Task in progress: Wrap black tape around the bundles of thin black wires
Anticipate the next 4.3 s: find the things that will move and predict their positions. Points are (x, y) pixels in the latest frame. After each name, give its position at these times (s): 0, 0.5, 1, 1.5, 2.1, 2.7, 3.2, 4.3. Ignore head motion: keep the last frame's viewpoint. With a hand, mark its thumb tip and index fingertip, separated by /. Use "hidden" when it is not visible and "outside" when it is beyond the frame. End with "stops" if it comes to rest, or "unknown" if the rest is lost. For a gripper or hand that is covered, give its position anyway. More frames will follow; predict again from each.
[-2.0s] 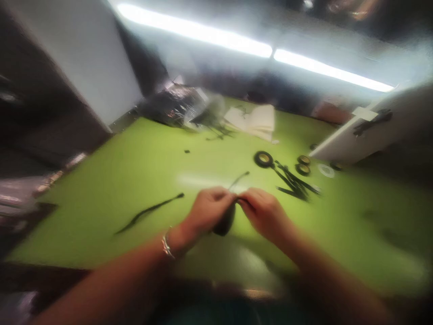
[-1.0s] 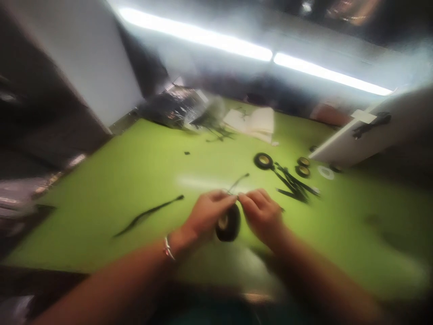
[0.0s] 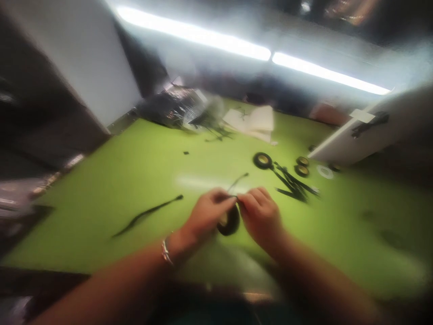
black tape roll: (229, 220) (226, 224) (229, 225) (224, 235) (227, 245) hidden hidden (231, 227)
taped black wire bundle: (237, 199) (237, 202) (239, 202) (241, 211) (243, 223) hidden hidden (228, 214)
left hand: (239, 198)/(234, 202) (239, 200)/(232, 207) (245, 204)/(239, 206) (245, 214)/(238, 221) (248, 227)/(240, 230) (265, 324)/(263, 309) (260, 312)/(250, 302) (234, 198)/(234, 202)
right hand: (244, 198)/(239, 206) (236, 207)/(229, 203) (244, 206)/(239, 211) (247, 213)/(247, 222) (243, 226)/(250, 235) (262, 314)/(272, 313) (280, 301)/(279, 298) (225, 226)/(234, 235)

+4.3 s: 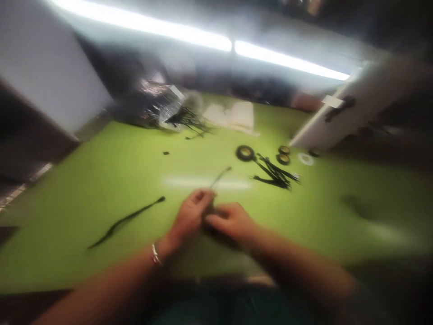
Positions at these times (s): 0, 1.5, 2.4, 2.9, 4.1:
black tape roll: (213, 222) (227, 202) (227, 202) (227, 202) (225, 198)
taped black wire bundle: (210, 209) (273, 170) hidden hidden hidden
looped thin black wire bundle: (216, 180) (210, 179) (213, 188) (212, 191) (206, 178)
left hand: (213, 194)/(215, 197) (221, 187)/(219, 183) (233, 188)/(235, 187) (228, 184)/(227, 186) (214, 175)/(215, 179)
right hand: (207, 222)/(217, 229) (264, 178)/(262, 175) (232, 187)/(234, 193) (225, 191)/(225, 193) (228, 191)/(230, 189)

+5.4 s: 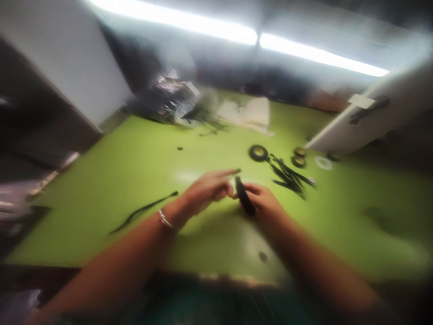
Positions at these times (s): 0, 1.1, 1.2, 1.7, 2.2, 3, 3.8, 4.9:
black tape roll: (244, 197) (244, 204) (242, 203) (240, 198) (236, 203) (238, 193) (238, 211) (239, 205)
looped thin black wire bundle: (225, 178) (231, 190) (231, 190) (235, 190) (234, 189) (233, 188) (220, 202) (230, 192)
left hand: (233, 179)/(239, 174) (237, 193)/(241, 190) (236, 191)/(239, 188) (239, 192)/(242, 189) (240, 192)/(238, 192) (238, 191)/(242, 191) (238, 192)/(236, 200) (235, 193)/(241, 194)
right hand: (240, 192)/(236, 192) (240, 199)/(234, 197) (244, 198)/(237, 188) (246, 191)/(243, 191) (243, 193)/(243, 194) (247, 193)/(242, 191) (246, 202)/(237, 203) (245, 195)/(243, 198)

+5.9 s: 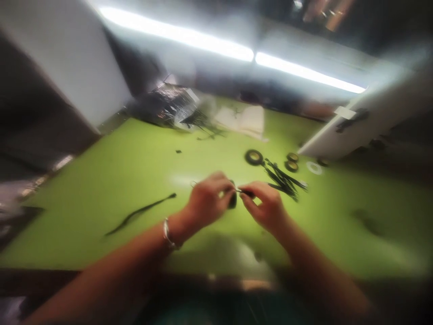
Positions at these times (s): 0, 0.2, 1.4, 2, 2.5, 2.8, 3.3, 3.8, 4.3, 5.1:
black tape roll: (231, 197) (235, 205) (232, 211) (232, 210) (227, 212) (225, 206) (232, 212) (233, 219) (231, 213) (225, 210)
left hand: (232, 190)/(235, 195) (234, 196)/(237, 197) (242, 201)/(244, 194) (240, 194)/(239, 192) (237, 189)/(235, 199) (236, 190)/(235, 193) (240, 199)/(240, 196) (245, 204)/(246, 208) (242, 198)/(244, 198) (235, 191)/(230, 205)
right hand: (243, 195)/(237, 192) (243, 196)/(241, 198) (248, 193)/(245, 196) (247, 194)/(243, 196) (242, 198)/(237, 198) (239, 198)/(238, 201) (244, 196)/(242, 201) (246, 195)/(245, 198) (248, 194)/(243, 193) (239, 197)/(240, 200)

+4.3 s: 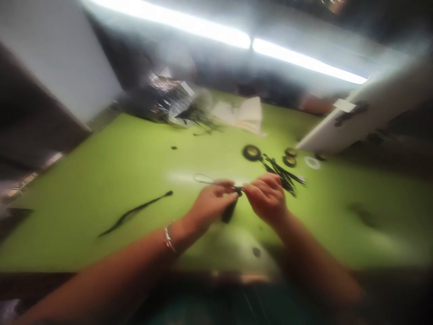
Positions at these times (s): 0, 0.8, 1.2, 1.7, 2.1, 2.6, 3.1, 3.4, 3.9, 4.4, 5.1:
black tape roll: (229, 209) (222, 207) (221, 209) (224, 207) (225, 201) (229, 204) (237, 205) (226, 211) (227, 206) (225, 216) (224, 211)
looped thin black wire bundle: (226, 186) (219, 185) (219, 187) (219, 187) (223, 188) (222, 194) (228, 187) (224, 187) (225, 190) (222, 190) (221, 187)
left hand: (240, 194)/(241, 194) (233, 187)/(227, 202) (228, 181)/(231, 194) (234, 187)/(235, 193) (239, 193)/(237, 189) (233, 205)/(240, 198) (242, 192)/(246, 191) (235, 186)/(238, 194) (237, 189)/(237, 190) (240, 194)/(240, 196) (233, 186)/(233, 194)
right hand: (246, 190)/(240, 190) (236, 193)/(237, 196) (240, 192)/(241, 200) (238, 195)/(234, 193) (242, 191)/(241, 194) (242, 193)/(242, 198) (246, 191)/(243, 193) (245, 192)/(240, 195) (243, 193)/(242, 196) (246, 192)/(239, 193) (241, 193)/(236, 194)

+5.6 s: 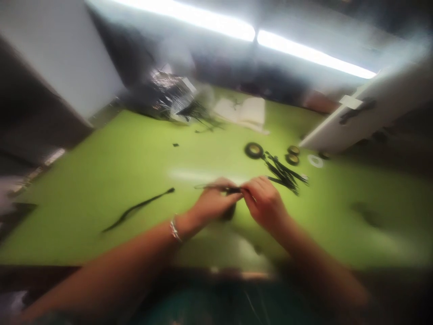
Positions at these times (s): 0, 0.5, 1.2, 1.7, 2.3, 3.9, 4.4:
black tape roll: (228, 210) (227, 206) (226, 205) (229, 205) (231, 204) (230, 196) (230, 206)
left hand: (244, 193)/(242, 192) (238, 182)/(241, 191) (236, 181)/(236, 196) (233, 179)/(234, 194) (239, 189)/(238, 189) (238, 196)/(240, 193) (236, 182)/(239, 194)
right hand: (245, 190)/(241, 194) (245, 190)/(238, 187) (242, 191)/(243, 196) (246, 189)/(246, 197) (243, 194)/(234, 188) (247, 189)/(242, 192) (247, 193)/(240, 189)

